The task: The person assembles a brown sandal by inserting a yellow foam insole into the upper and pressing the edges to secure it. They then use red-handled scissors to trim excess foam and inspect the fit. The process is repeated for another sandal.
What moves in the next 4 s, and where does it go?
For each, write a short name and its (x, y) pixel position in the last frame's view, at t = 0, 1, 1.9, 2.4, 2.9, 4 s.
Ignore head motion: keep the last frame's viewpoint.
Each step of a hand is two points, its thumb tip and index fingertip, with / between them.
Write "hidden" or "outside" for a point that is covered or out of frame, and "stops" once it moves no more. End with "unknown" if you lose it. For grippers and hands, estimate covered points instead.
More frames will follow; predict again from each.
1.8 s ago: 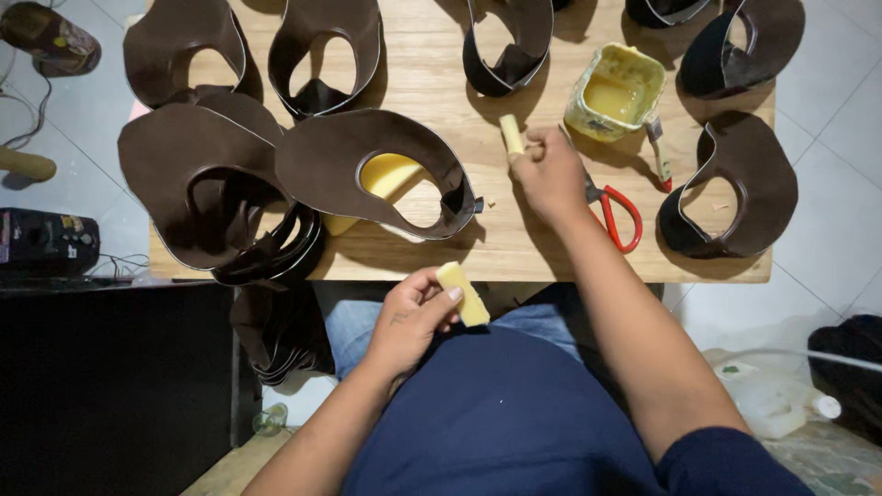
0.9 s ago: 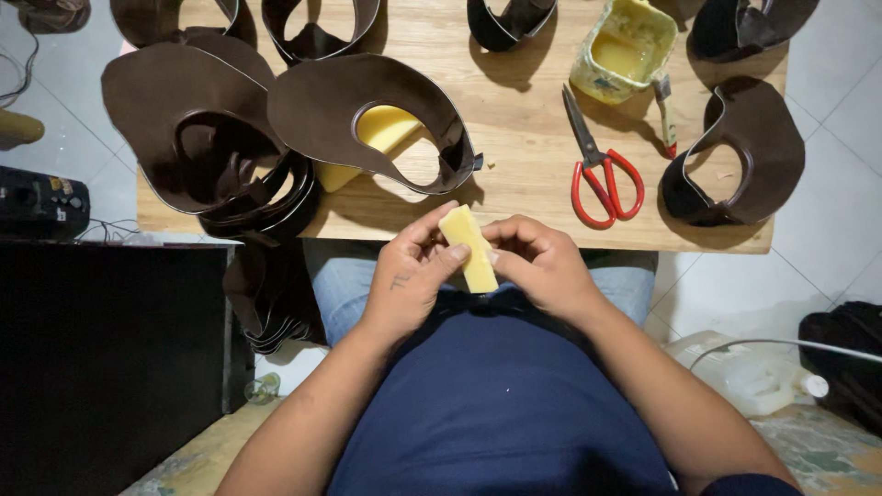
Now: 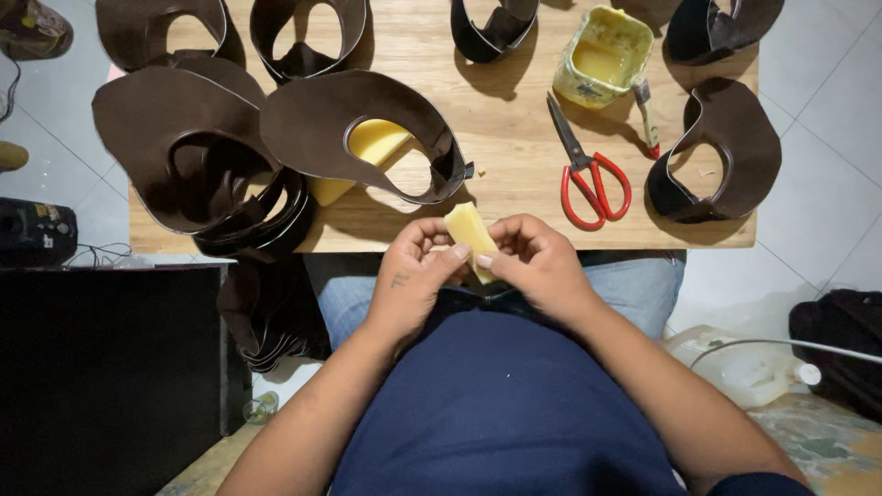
brown leather sandal upper: (356, 131) (356, 131) (381, 204) (408, 263) (402, 259) (379, 252)
wide yellow foam strip: (473, 241) (470, 239) (509, 204) (476, 232) (474, 225) (505, 193)
left hand: (463, 250)/(460, 230) (464, 250)/(465, 233) (420, 217)/(433, 198) (461, 247)/(456, 213) (451, 233)/(444, 199) (433, 224)/(428, 205)
right hand: (481, 261)/(487, 243) (478, 261)/(487, 237) (505, 197)/(491, 184) (467, 221)/(455, 215) (469, 212)/(469, 203) (509, 206)/(516, 193)

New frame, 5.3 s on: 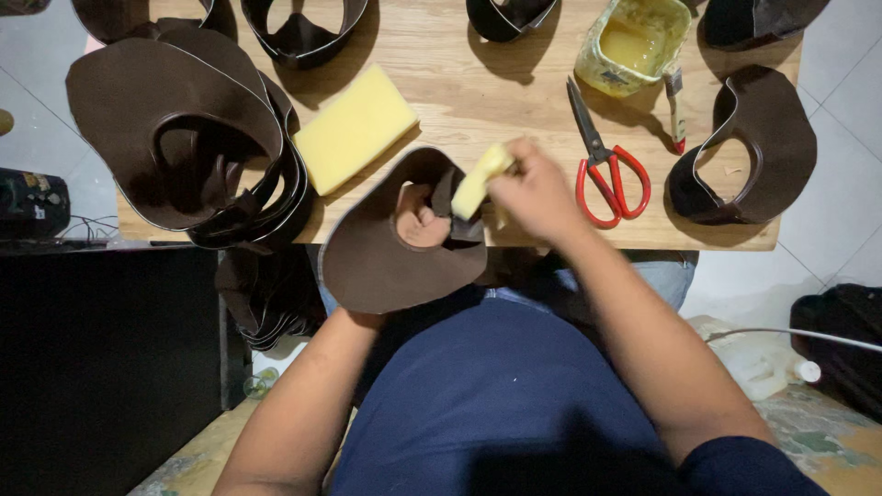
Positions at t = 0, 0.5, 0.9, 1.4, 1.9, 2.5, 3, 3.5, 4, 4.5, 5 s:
brown leather sandal upper: (400, 241) (385, 226) (389, 234) (402, 244) (391, 243) (410, 258) (437, 262) (395, 255) (428, 266) (406, 263) (438, 267)
wide yellow foam strip: (473, 190) (518, 178) (517, 157) (461, 208) (458, 226) (468, 211) (461, 208) (454, 206) (451, 211) stops
narrow yellow foam strip: (496, 160) (565, 108) stops
left hand: (452, 225)/(440, 187) (439, 207)/(427, 178) (445, 205)/(432, 171) (451, 211)/(447, 169) (443, 219)/(438, 218) (451, 214)/(439, 182) (446, 225)/(435, 221) (452, 221)/(445, 205) (446, 232)/(445, 226) (428, 214)/(440, 212) (438, 230)/(439, 229)
right hand: (479, 179)/(487, 149) (529, 131)/(565, 118) (507, 166)/(524, 150) (458, 191)/(459, 184) (445, 208)/(450, 196) (456, 180)/(486, 158) (463, 209)/(474, 189) (452, 204)/(463, 206) (468, 204)/(464, 195) (455, 208)/(461, 205) (452, 211)/(464, 197)

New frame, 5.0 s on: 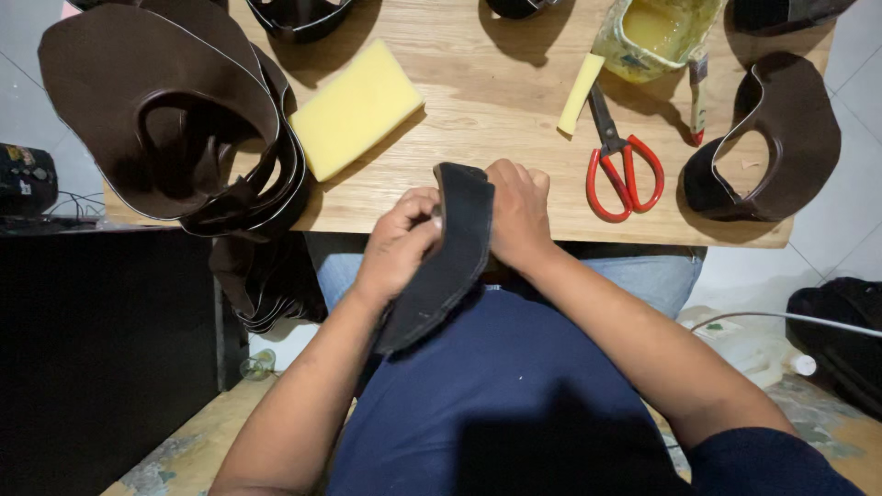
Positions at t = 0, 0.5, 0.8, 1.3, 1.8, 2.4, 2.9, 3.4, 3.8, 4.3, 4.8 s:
brown leather sandal upper: (441, 258) (436, 261) (387, 260) (400, 233) (408, 240) (421, 258) (427, 267) (421, 263) (467, 266) (403, 251) (371, 218)
wide yellow foam strip: (458, 203) (463, 200) (465, 199) (464, 205) (468, 209) (473, 214) hidden hidden hidden (474, 216) (446, 185)
left hand: (442, 219)/(443, 218) (452, 227)/(456, 223) (435, 200)/(447, 197) (468, 216)/(468, 193) (467, 235)/(461, 180) (463, 221)/(458, 170) (468, 227)/(466, 205) (452, 209)/(457, 214) (461, 233)/(466, 231) (465, 226)/(467, 187) (437, 189)/(455, 164)
right hand: (457, 200)/(470, 186) (454, 210)/(468, 170) (462, 211)/(461, 165) (462, 193)/(470, 165) (453, 181)/(462, 161) (457, 165)/(469, 122) (474, 209)/(472, 166) (458, 221)/(461, 156) (445, 190)/(451, 167) (464, 187)/(459, 177) (524, 104)/(546, 69)

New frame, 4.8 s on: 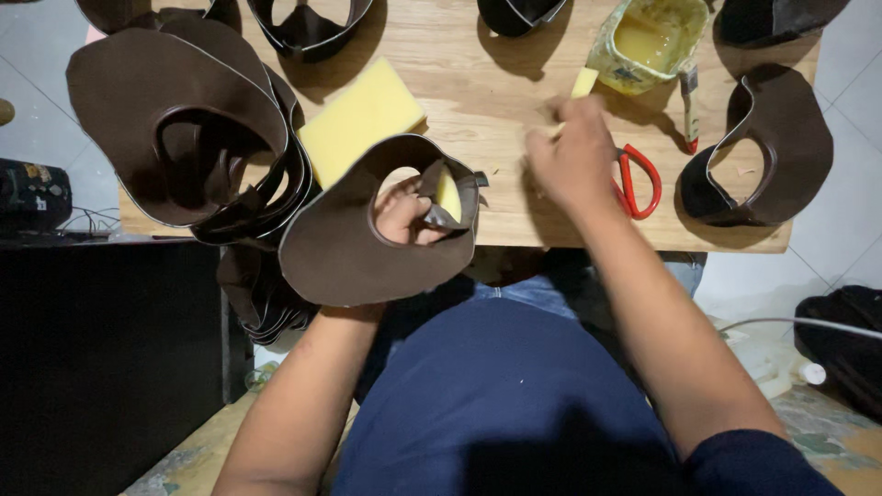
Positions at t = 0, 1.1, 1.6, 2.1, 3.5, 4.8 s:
brown leather sandal upper: (375, 227) (383, 231) (396, 240) (392, 248) (397, 239) (456, 294)
narrow yellow foam strip: (580, 91) (501, 153) hidden hidden hidden (490, 153)
left hand: (439, 198)/(456, 174) (424, 175)/(416, 134) (435, 190)/(430, 150) (437, 211)/(419, 168) (447, 220)/(437, 161) (467, 218)/(484, 225)
right hand: (522, 116)/(542, 83) (497, 147)/(503, 131) (437, 183)/(446, 178) (425, 164)/(429, 157) (429, 167)/(430, 148) (472, 201)/(479, 183)

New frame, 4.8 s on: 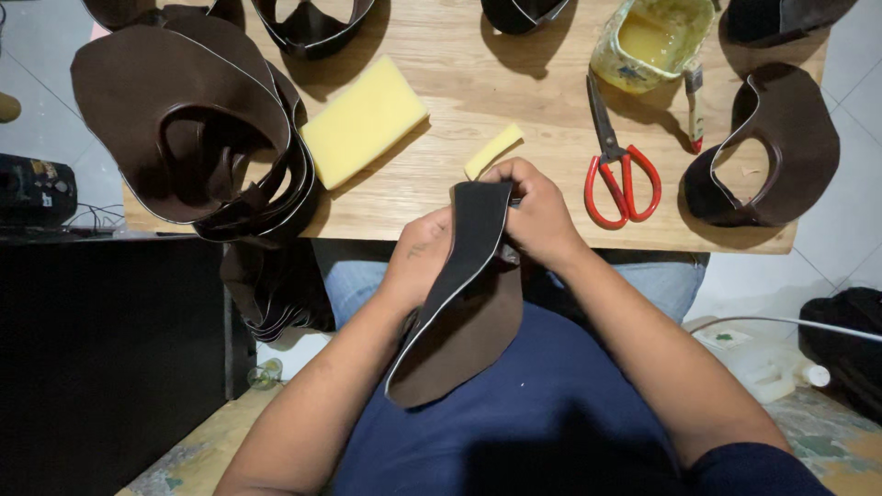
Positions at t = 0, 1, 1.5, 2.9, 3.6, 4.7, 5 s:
brown leather sandal upper: (458, 292) (436, 299) (396, 296) (393, 284) (425, 292) (462, 268) (474, 272)
left hand: (469, 217)/(486, 224) (455, 227)/(464, 214) (464, 228)/(467, 209) (488, 249)/(496, 224) (456, 211)/(460, 209) (467, 208)/(446, 185) (460, 206)/(436, 179)
right hand: (474, 199)/(482, 182) (477, 235)/(481, 226) (473, 239)/(478, 218) (469, 235)/(482, 214) (495, 211)/(500, 193) (448, 232)/(458, 210) (447, 217)/(450, 198)

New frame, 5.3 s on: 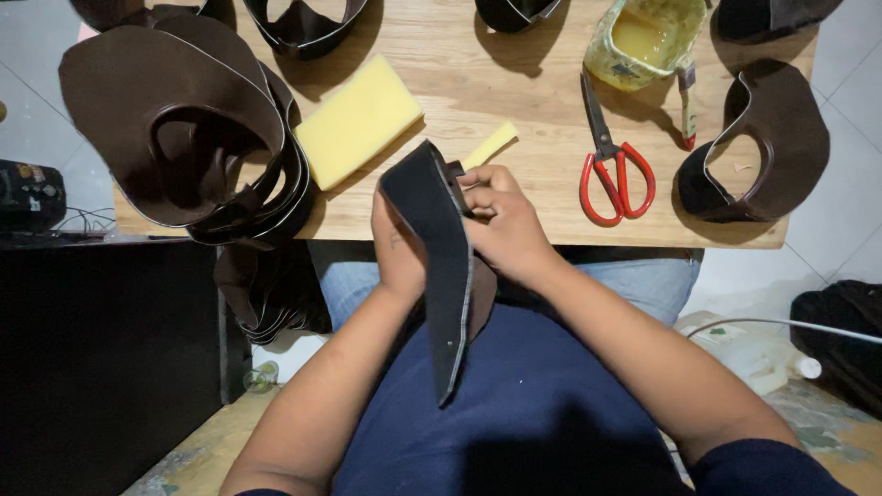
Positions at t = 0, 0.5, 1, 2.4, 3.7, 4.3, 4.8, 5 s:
brown leather sandal upper: (446, 262) (470, 269) (431, 247) (430, 262) (439, 299) (432, 306) (446, 309) (453, 297)
left hand: (450, 203)/(427, 174) (444, 197)/(433, 179) (444, 181)/(430, 204) (451, 210)/(450, 195) (448, 215)/(456, 216) (463, 228)/(473, 215) (459, 203)/(452, 198) (443, 195)/(436, 193)
right hand: (443, 221)/(442, 201) (449, 231)/(447, 205) (462, 199)/(479, 185) (449, 195)/(450, 171) (478, 250)/(470, 252) (481, 255)/(477, 254) (494, 217)/(492, 199) (507, 210)/(504, 202)

